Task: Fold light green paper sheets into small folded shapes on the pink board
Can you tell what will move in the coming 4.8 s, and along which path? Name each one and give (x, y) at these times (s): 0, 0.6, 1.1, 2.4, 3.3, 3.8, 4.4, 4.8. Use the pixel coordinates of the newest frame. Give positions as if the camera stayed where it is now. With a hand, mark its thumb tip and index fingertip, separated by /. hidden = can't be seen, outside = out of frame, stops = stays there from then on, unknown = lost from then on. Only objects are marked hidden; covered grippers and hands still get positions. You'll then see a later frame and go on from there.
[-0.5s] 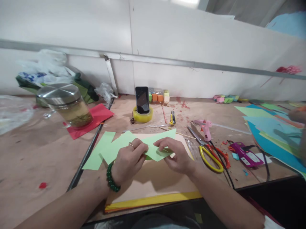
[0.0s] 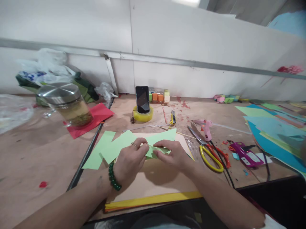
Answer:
small light green origami box: (153, 151) (151, 154) (150, 152) (152, 161) (153, 157) (152, 157) (153, 159) (154, 163)
left hand: (142, 148)/(146, 154) (141, 153)/(147, 156) (141, 152)/(146, 155) (144, 155)/(149, 155) (148, 154)/(152, 155) (152, 154)/(152, 155) (148, 157)/(151, 160) (146, 159)/(150, 162)
right hand: (155, 151)/(152, 149) (154, 149)/(154, 153) (154, 149)/(152, 152) (157, 155)/(149, 147) (155, 153)/(155, 133) (156, 153)/(152, 137) (156, 156)/(149, 144) (155, 152)/(151, 142)

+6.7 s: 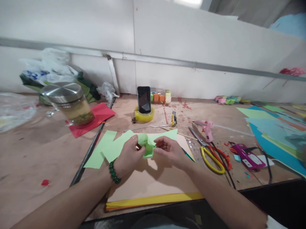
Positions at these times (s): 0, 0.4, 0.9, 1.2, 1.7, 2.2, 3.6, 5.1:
small light green origami box: (147, 146) (148, 146) (149, 147) (151, 149) (148, 149) (150, 153) (152, 157) (153, 161)
left hand: (143, 146)/(145, 147) (143, 146)/(144, 146) (143, 148)/(143, 150) (144, 150)/(144, 154) (143, 149)/(147, 151) (148, 151)/(146, 158) (146, 155)/(153, 145) (142, 159)/(149, 159)
right hand: (152, 150)/(154, 145) (150, 153)/(152, 149) (156, 151)/(154, 149) (157, 149)/(156, 148) (153, 149)/(154, 149) (151, 147)/(154, 150) (156, 153)/(154, 155) (149, 153)/(154, 156)

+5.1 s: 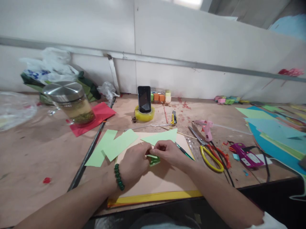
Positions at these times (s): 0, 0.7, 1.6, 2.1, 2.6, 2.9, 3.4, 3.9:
small light green origami box: (153, 160) (148, 151) (146, 148) (146, 144) (147, 145) (148, 147) (147, 144) (146, 145)
left hand: (143, 157)/(149, 157) (147, 150)/(151, 134) (145, 148)/(145, 125) (145, 143)/(146, 145) (143, 143)/(146, 143) (144, 144)/(147, 144) (144, 140)/(145, 132) (143, 131)/(154, 138)
right hand: (149, 151)/(155, 155) (150, 150)/(150, 152) (147, 147)/(150, 147) (147, 141)/(149, 142) (150, 141)/(148, 145) (143, 142)/(148, 144) (146, 138)/(146, 141) (148, 140)/(145, 142)

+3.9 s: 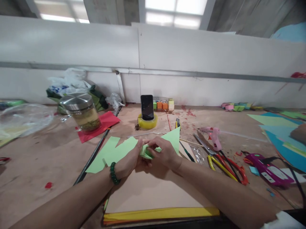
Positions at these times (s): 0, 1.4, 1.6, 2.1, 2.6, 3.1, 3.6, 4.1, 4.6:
small light green origami box: (147, 152) (149, 153) (149, 153) (149, 153) (149, 153) (147, 152) (144, 146) (146, 147) (145, 148)
left hand: (143, 136)/(156, 145) (150, 158)/(158, 141) (150, 159)/(160, 143) (148, 159)/(158, 139) (148, 161)/(158, 141) (147, 158)/(155, 144) (148, 152)/(149, 137) (146, 154)/(151, 136) (143, 156)/(153, 137)
right hand: (150, 147)/(147, 148) (152, 147)/(149, 148) (152, 147)/(150, 150) (152, 148)/(152, 152) (153, 149)/(154, 154) (150, 147)/(156, 155) (150, 144)/(152, 148) (144, 150)/(151, 154) (144, 151)/(148, 156)

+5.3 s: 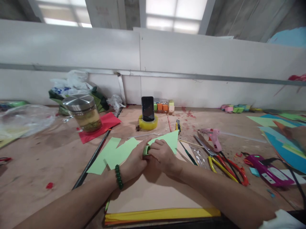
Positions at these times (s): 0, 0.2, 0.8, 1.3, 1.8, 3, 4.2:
small light green origami box: (146, 151) (146, 150) (147, 149) (149, 153) (149, 154) (149, 152) (180, 145)
left hand: (143, 160)/(154, 138) (143, 160)/(154, 138) (146, 157)/(150, 134) (147, 162)/(155, 136) (146, 160)/(156, 139) (148, 158)/(154, 138) (149, 157)/(154, 157)
right hand: (145, 153)/(149, 158) (144, 154)/(149, 158) (153, 143)/(152, 146) (153, 149)/(153, 153) (154, 150)/(154, 153) (153, 147)/(155, 151) (184, 149)/(186, 156)

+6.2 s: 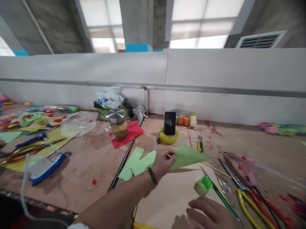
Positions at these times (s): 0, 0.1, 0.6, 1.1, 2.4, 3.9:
light green diagonally creased paper sheet: (186, 157) (185, 148) (187, 170) (176, 178) (178, 181) (179, 195)
left hand: (175, 155)/(177, 158) (172, 148)/(174, 151) (162, 169)/(166, 176) (160, 182)/(164, 187) (166, 185)/(171, 184) (157, 199)/(167, 200)
right hand: (199, 211)/(190, 207) (200, 198)/(191, 195) (190, 207)/(188, 203) (184, 194)/(181, 190) (179, 212)/(179, 203) (205, 214)/(187, 195)

